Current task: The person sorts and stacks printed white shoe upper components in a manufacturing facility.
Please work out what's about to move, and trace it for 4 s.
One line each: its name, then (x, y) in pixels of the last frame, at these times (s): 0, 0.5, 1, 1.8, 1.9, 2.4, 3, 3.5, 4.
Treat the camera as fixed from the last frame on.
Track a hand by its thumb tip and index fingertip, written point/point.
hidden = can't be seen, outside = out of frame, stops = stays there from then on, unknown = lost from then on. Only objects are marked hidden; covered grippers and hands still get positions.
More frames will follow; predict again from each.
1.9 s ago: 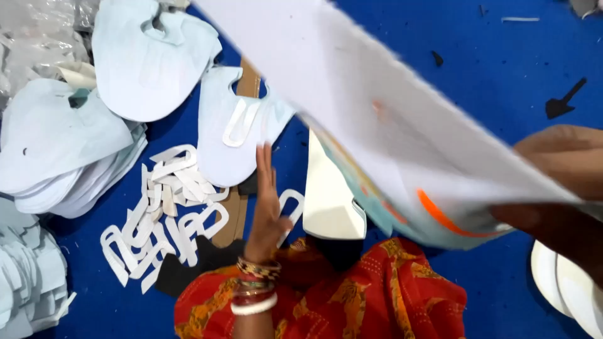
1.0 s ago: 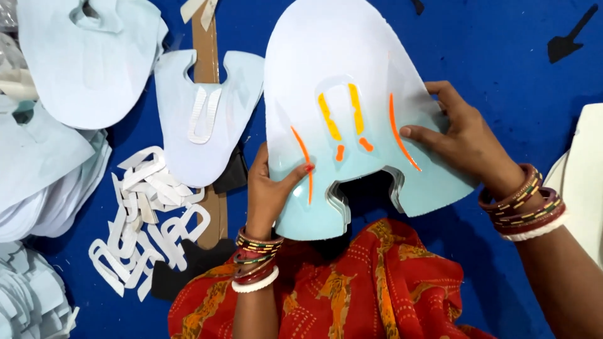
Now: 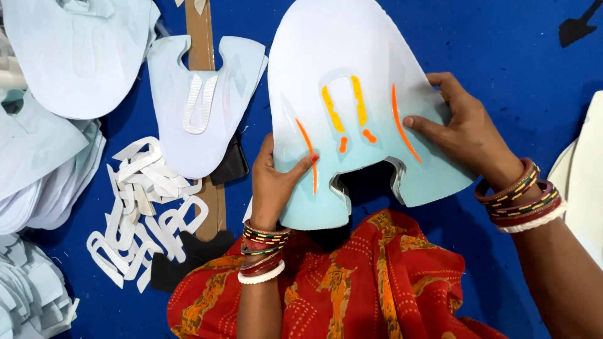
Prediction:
left hand: (318, 157)/(296, 135) (320, 159)/(296, 136) (320, 160)/(297, 138) (318, 161)/(296, 141) (319, 161)/(296, 141) (321, 172)/(267, 118) (312, 199)/(310, 189) (314, 213)/(309, 192) (305, 208)/(301, 210)
right hand: (406, 123)/(423, 83) (417, 140)/(441, 75) (443, 165)/(441, 149) (470, 184)/(490, 169) (462, 177)/(477, 152) (361, 169)/(357, 113) (342, 175)/(359, 106) (341, 177)/(357, 107) (344, 174)/(357, 108)

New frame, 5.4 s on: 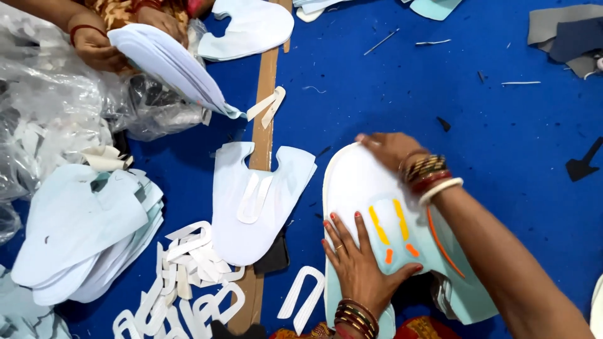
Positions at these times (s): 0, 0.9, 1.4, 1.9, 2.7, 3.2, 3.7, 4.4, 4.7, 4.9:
cream shoe lining sheet: hidden outside outside (436, 202) (391, 237) (390, 218) stops
printed white and teal shoe upper: (254, 200) (254, 200) (254, 200) (254, 200) (254, 200) (254, 200) (263, 200) (255, 222) (261, 148) (220, 89)
printed white and teal shoe upper: hidden hidden hidden hidden hidden hidden hidden (276, 272) (287, 265) (289, 271)
left hand: (422, 265)/(351, 213) (403, 259)/(349, 200) (414, 254)/(349, 202) (388, 285)/(370, 261) (354, 240)/(329, 217) (262, 261)/(249, 261) (249, 260)/(256, 253) (250, 320)/(258, 317) outside outside
right hand: (356, 146)/(360, 139) outside outside (573, 234)/outside (386, 205)/(391, 160) (356, 209)/(357, 164) (274, 255)/(264, 246) (259, 185)/(267, 185) (251, 76)/(255, 75) (207, 38)/(216, 37)

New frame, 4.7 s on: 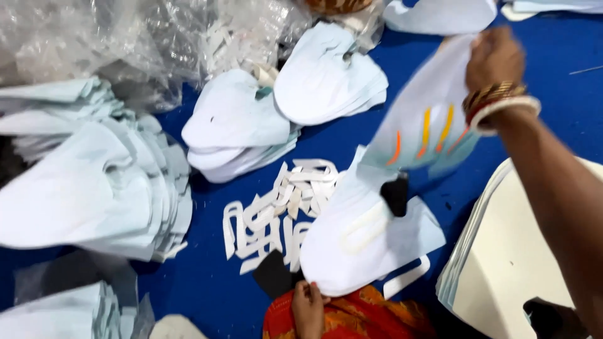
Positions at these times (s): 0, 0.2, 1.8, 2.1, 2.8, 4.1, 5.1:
printed white and teal shoe upper: (429, 118) (451, 42) hidden hidden hidden (565, 261) (563, 261)
left hand: (315, 281)/(318, 284) (317, 290)/(305, 277) (323, 304)/(328, 301) outside outside/(578, 282) (486, 257)/(476, 221) (500, 277)/(481, 222)
right hand: (478, 42)/(480, 43) outside unknown

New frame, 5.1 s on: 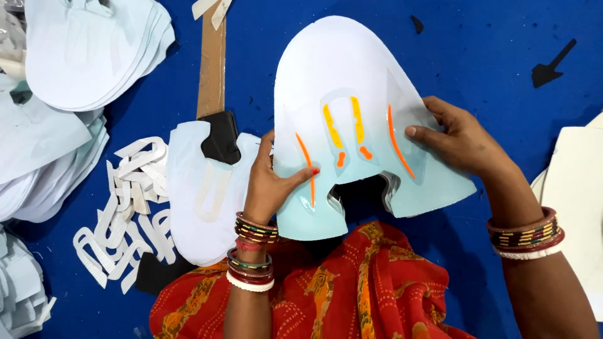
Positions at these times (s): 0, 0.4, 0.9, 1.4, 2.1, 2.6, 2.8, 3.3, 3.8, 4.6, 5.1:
printed white and teal shoe upper: (349, 132) (350, 132) (350, 128) (355, 125) (358, 129) (358, 130) (358, 128) (364, 134) (364, 134) (357, 137) (354, 139)
left hand: (317, 172)/(287, 131) (320, 173)/(286, 131) (323, 168)/(276, 127) (386, 229)/(362, 163) (373, 200)/(391, 164) (396, 201)/(393, 164) (409, 205)/(399, 162) (406, 207)/(403, 162) (309, 194)/(282, 180) (324, 222)/(311, 199) (323, 226)/(315, 214)
right hand: (407, 132)/(418, 110) (407, 132)/(415, 116) (405, 127)/(418, 100) (407, 128)/(418, 100) (430, 174)/(420, 162) (429, 192)/(422, 172) (426, 189)/(431, 170) (403, 186)/(419, 144) (354, 164)/(345, 127) (326, 191)/(331, 130) (329, 202)/(329, 130)

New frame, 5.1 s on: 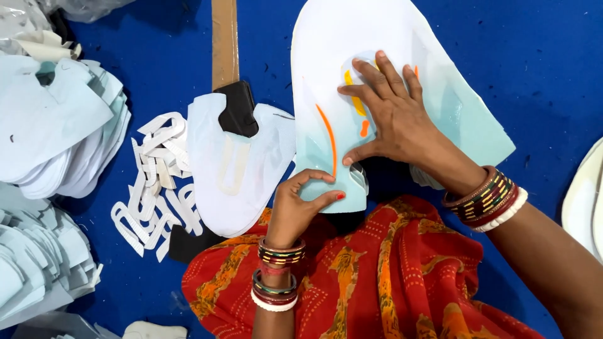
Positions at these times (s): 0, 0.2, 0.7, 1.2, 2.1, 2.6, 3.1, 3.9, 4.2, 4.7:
printed white and teal shoe upper: (372, 99) (371, 89) (373, 68) (373, 68) (373, 68) (373, 68) (373, 68) (373, 68) hidden hidden
cream shoe lining sheet: hidden hidden hidden hidden hidden outside outside (409, 37) (372, 112) (366, 88)
printed white and teal shoe upper: (234, 165) (234, 165) (234, 165) (234, 165) (234, 165) (234, 165) (234, 165) (234, 165) (234, 165) (257, 151)
left hand: (340, 195)/(332, 183) (339, 194)/(328, 189) (378, 139)/(337, 93) (384, 139)/(341, 102) (368, 139)/(338, 102) unknown
right hand: (346, 169)/(345, 91) (346, 164)/(343, 88) (353, 135)/(349, 70) (354, 108)/(338, 62) (314, 102)/(301, 80) outside outside (534, 56)/outside (417, 96)/(444, 57) (373, 117)/(379, 83)

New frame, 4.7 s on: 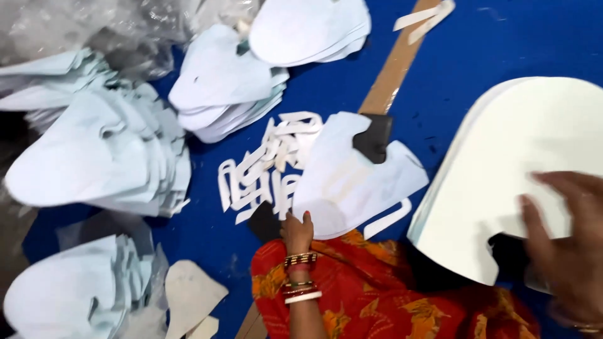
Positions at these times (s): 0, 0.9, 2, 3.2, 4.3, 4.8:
printed white and teal shoe upper: (351, 181) (326, 195) (316, 203) (310, 205) (331, 194) (362, 185)
left hand: (308, 213)/(287, 211) (277, 235)/(279, 231) (266, 240)/(266, 236) (308, 242)/(313, 240) (276, 310)/(268, 300) (268, 321)/(254, 307)
right hand: (531, 204)/(551, 179) (398, 167)/(399, 165) (425, 184)/(434, 183) (317, 243)/(320, 236) (348, 131)/(355, 121) unknown

